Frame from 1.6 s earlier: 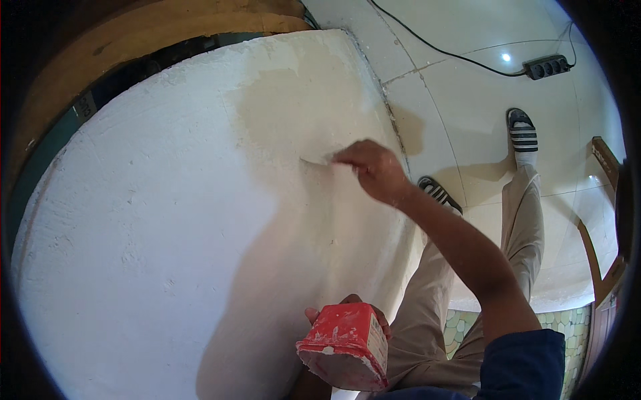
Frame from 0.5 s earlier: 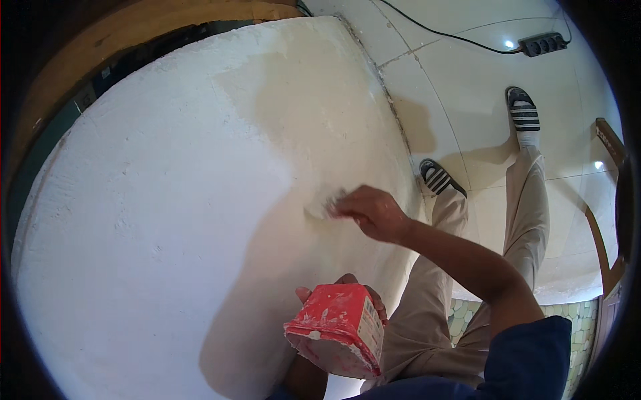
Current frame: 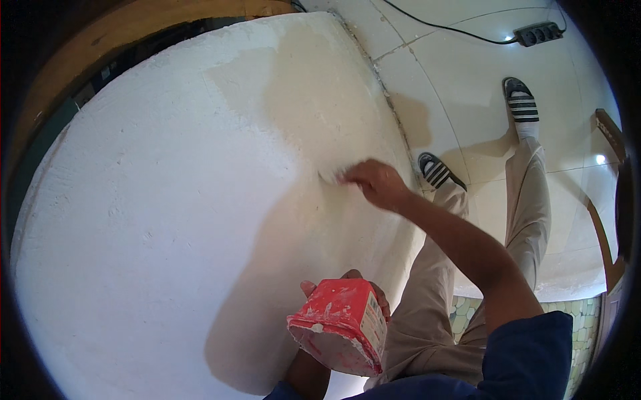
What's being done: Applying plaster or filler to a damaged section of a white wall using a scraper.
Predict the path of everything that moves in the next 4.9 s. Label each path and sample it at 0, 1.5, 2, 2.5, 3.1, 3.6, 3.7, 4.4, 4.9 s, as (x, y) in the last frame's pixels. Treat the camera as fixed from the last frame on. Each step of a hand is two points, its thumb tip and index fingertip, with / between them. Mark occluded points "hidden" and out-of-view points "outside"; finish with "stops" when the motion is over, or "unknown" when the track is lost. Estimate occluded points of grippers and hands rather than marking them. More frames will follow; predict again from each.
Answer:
red plastic filler tub: (339, 326) (382, 313) (342, 323) (314, 355) (300, 364) (308, 362) (308, 360) (331, 363) (345, 366)
red plastic scraper: (339, 175) outside outside outside outside outside outside outside outside
left hand: (295, 285)/(358, 292) (247, 291)/(326, 209) (247, 303)/(275, 256) (229, 338)/(226, 285) (223, 336)/(223, 284) (231, 343)/(234, 301) (230, 341)/(233, 300) (241, 336)/(254, 296) (251, 347)/(268, 315)
right hand: (361, 177)/(345, 174) outside outside outside outside outside outside outside outside

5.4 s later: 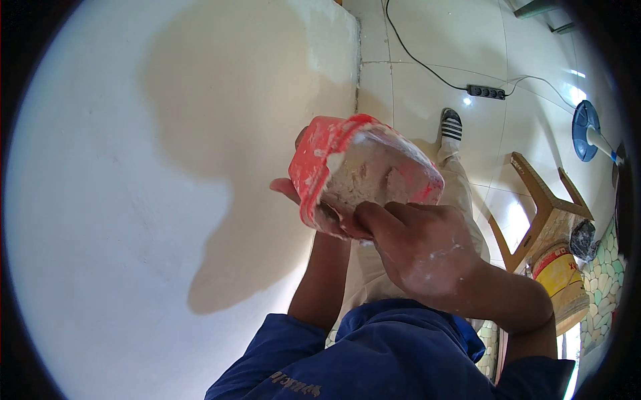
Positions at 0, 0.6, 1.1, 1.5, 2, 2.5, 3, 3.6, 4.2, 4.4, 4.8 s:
red plastic filler tub: (363, 172) (360, 173) (357, 174) (359, 173) (352, 173) (345, 176) (308, 196) (313, 202) (310, 204) (308, 204) (306, 211)
red plastic scraper: (346, 220) (387, 177) (406, 172) (397, 191) (401, 198) (416, 153) (450, 107) (392, 66) (393, 67) (368, 67) (285, 63)
right hand: (381, 237)/(370, 223) (411, 195)/(407, 177) (441, 197)/(434, 176) (420, 216)/(412, 194) (420, 220)/(410, 204) (446, 172)/(437, 148) (463, 131)/(459, 109) (399, 79)/(397, 70) (401, 79)/(398, 72) (375, 81)/(371, 73) (306, 85)/(298, 64)

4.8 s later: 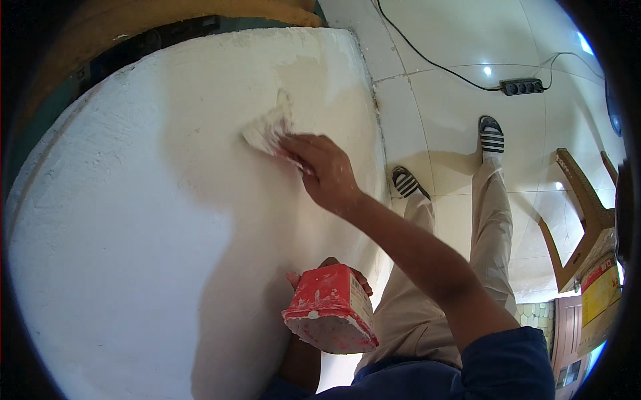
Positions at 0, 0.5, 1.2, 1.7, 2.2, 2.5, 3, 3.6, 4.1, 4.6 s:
red plastic scraper: (275, 138) (312, 77) (316, 167) (311, 145) (318, 107) (315, 185) (332, 143) (346, 125) (335, 184) (330, 193)
right hand: (309, 156)/(290, 136) (341, 102)/(323, 88) (345, 166)/(323, 165) (336, 161)/(319, 147) (338, 125)/(321, 110) (338, 193)/(322, 182) (344, 144)/(338, 137) (357, 136)/(351, 128) (352, 182)/(340, 177) (347, 194)/(337, 187)

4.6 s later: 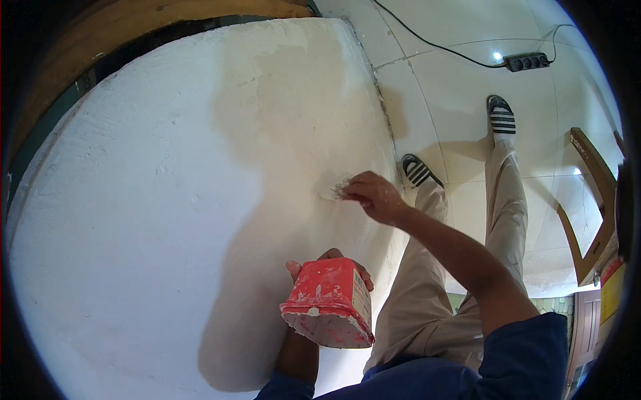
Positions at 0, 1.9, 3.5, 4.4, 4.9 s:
red plastic scraper: (338, 189) (348, 231) (272, 144) (284, 82) (324, 172)
right hand: (355, 189)/(345, 182) (361, 230)/(347, 228) (291, 152)/(279, 144) (293, 94)/(280, 92) (341, 172)/(320, 171)

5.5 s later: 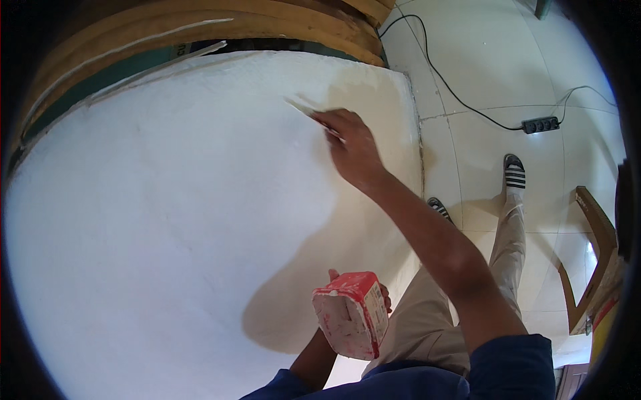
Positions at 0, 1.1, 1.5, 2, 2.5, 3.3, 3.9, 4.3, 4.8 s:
red plastic filler tub: (351, 314) (367, 327) (361, 327) stops
red plastic scraper: (311, 115) (351, 118) (356, 93) (375, 80) (352, 120) (355, 124) (322, 103) (343, 70) (349, 92)
left hand: (326, 273)/(378, 286) (338, 293)/(391, 297) (334, 290)/(388, 296) (332, 290)/(388, 300) stops
right hand: (337, 138)/(322, 123) (351, 120)/(353, 113) (368, 93)/(368, 86) (385, 87)/(376, 78) (370, 122)/(363, 115) (370, 132)/(366, 124) (344, 115)/(336, 105) (357, 86)/(348, 79) (357, 100)/(349, 94)

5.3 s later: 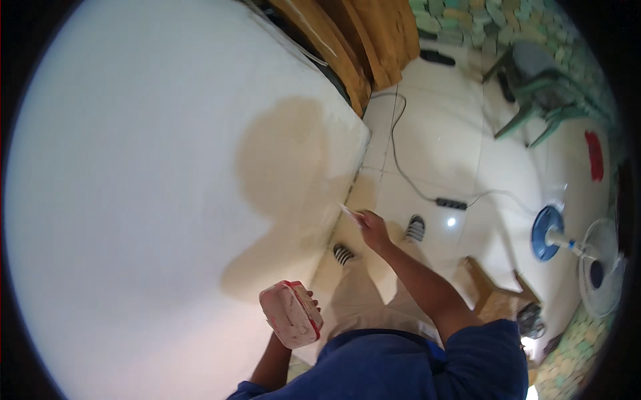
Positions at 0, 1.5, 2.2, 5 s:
red plastic filler tub: (291, 314) (295, 316) (267, 351) (250, 370)
red plastic scraper: (352, 213) (279, 266) (247, 354) (244, 366)
left hand: (276, 297)/(302, 291) (272, 336)/(277, 309) (251, 362)/(255, 341) (244, 388)/(243, 362)
right hand: (361, 218)/(358, 214) (281, 264)/(278, 262) (247, 353)/(244, 350) (249, 369)/(244, 364)

